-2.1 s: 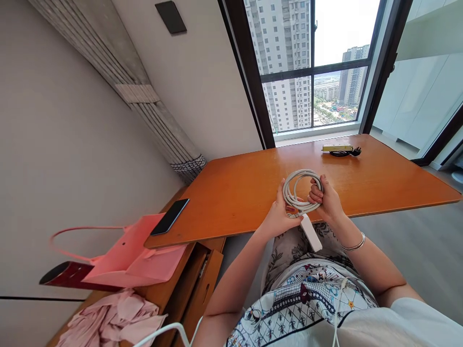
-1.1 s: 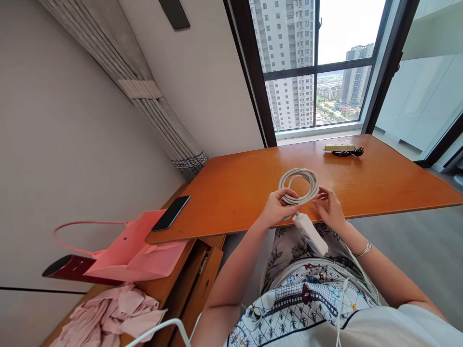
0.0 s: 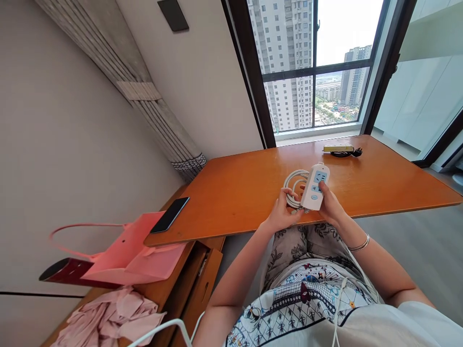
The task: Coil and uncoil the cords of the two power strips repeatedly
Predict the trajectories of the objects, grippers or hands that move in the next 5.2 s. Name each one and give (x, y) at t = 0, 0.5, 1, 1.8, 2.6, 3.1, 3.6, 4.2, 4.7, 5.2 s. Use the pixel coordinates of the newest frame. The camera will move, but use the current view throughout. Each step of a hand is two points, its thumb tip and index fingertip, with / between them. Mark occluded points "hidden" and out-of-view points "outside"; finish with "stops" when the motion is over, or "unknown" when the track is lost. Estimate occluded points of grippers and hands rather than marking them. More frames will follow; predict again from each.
white power strip with white cord: (315, 187) (317, 196) (316, 193) (314, 195) (309, 197) (311, 198) (312, 200) (348, 173) (354, 167) (355, 168)
left hand: (305, 212)/(295, 198) (285, 175)/(299, 195) (291, 180)/(299, 193) (302, 184)/(302, 189) (302, 185)/(300, 188) (302, 193)/(300, 186) (296, 187)/(297, 187) (297, 191)/(297, 190) (304, 198)/(303, 196) (306, 199)/(305, 198)
right hand: (318, 180)/(309, 185) (315, 190)/(312, 192) (317, 188)/(311, 190) (313, 186)/(309, 190) (306, 194)/(307, 185) (317, 191)/(312, 188) (317, 195)/(314, 189) (353, 172)/(353, 173) (358, 164)/(362, 168) unknown

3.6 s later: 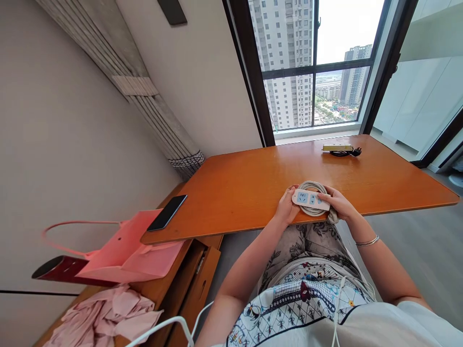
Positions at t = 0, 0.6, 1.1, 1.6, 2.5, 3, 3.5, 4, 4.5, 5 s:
white power strip with white cord: (311, 200) (347, 173) (353, 167) (354, 167) stops
left hand: (295, 186)/(296, 186) (296, 190)/(295, 189) (303, 197)/(302, 195) (305, 198)/(304, 197) (304, 198)/(304, 198) (304, 197)/(305, 197) (303, 198)/(305, 198) (303, 198)/(304, 197) (301, 199)/(301, 191) (303, 200)/(302, 194)
right hand: (316, 194)/(313, 188) (351, 171)/(352, 173) (357, 164)/(361, 167) unknown

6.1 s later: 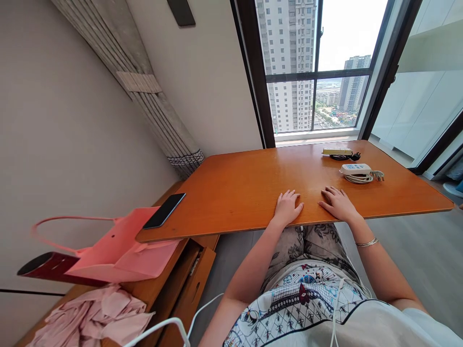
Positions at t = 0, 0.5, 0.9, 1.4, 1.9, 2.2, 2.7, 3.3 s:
white power strip with white cord: (356, 170) (356, 170) (356, 170) (355, 169) (353, 169) (346, 162) (323, 168) (336, 175)
left hand: (302, 204)/(301, 197) (302, 203)/(300, 196) (302, 204)/(300, 196) (303, 204)/(300, 196) (303, 204)/(301, 197) (303, 204)/(302, 195) (304, 206)/(302, 185) (291, 184)/(288, 190)

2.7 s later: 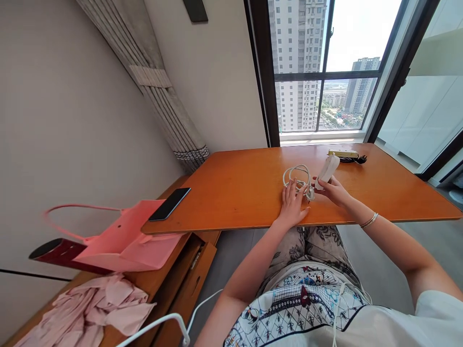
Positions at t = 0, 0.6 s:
white power strip with white cord: (328, 170) (342, 177)
left hand: (308, 207)/(306, 185) (295, 184)/(292, 189)
right hand: (318, 180)/(319, 177) (331, 185)/(328, 179)

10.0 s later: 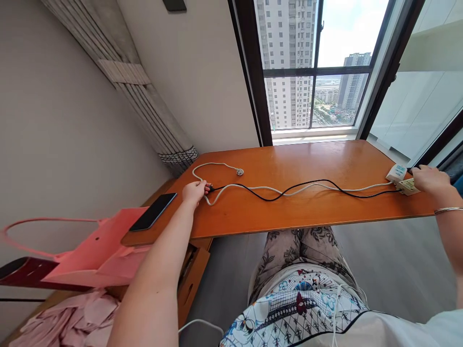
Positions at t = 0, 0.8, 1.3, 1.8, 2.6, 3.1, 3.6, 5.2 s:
white power strip with white cord: (396, 173) (396, 174) (368, 181) (334, 183) (304, 176) (277, 182) (279, 186) hidden
yellow power strip with black cord: (411, 186) (417, 185) (379, 189) (344, 194) (310, 193) (276, 205) (258, 216) (309, 201)
left hand: (208, 177)/(210, 184) (271, 197)/(276, 187) (269, 164)/(269, 162) (298, 178)/(298, 171) (293, 172)/(290, 177) (272, 167)/(271, 172) (261, 155)/(258, 173) (309, 166)/(301, 169)
right hand: (413, 178)/(409, 182) (291, 189)/(291, 190) (299, 61)/(299, 73) unknown

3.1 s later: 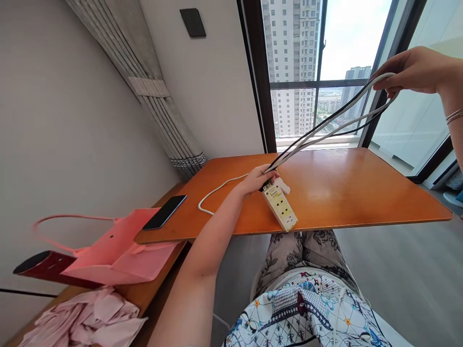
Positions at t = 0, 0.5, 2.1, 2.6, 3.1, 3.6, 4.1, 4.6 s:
yellow power strip with black cord: (280, 207) (263, 217) (312, 203) (307, 209) (303, 210) (303, 212) (306, 210) (310, 211)
left hand: (277, 171)/(276, 176) (268, 160)/(264, 176) (312, 169)/(304, 173) (308, 175)/(302, 178) (306, 180)/(301, 179) (300, 183)/(297, 183) (303, 177)/(299, 182) (306, 179)/(300, 172)

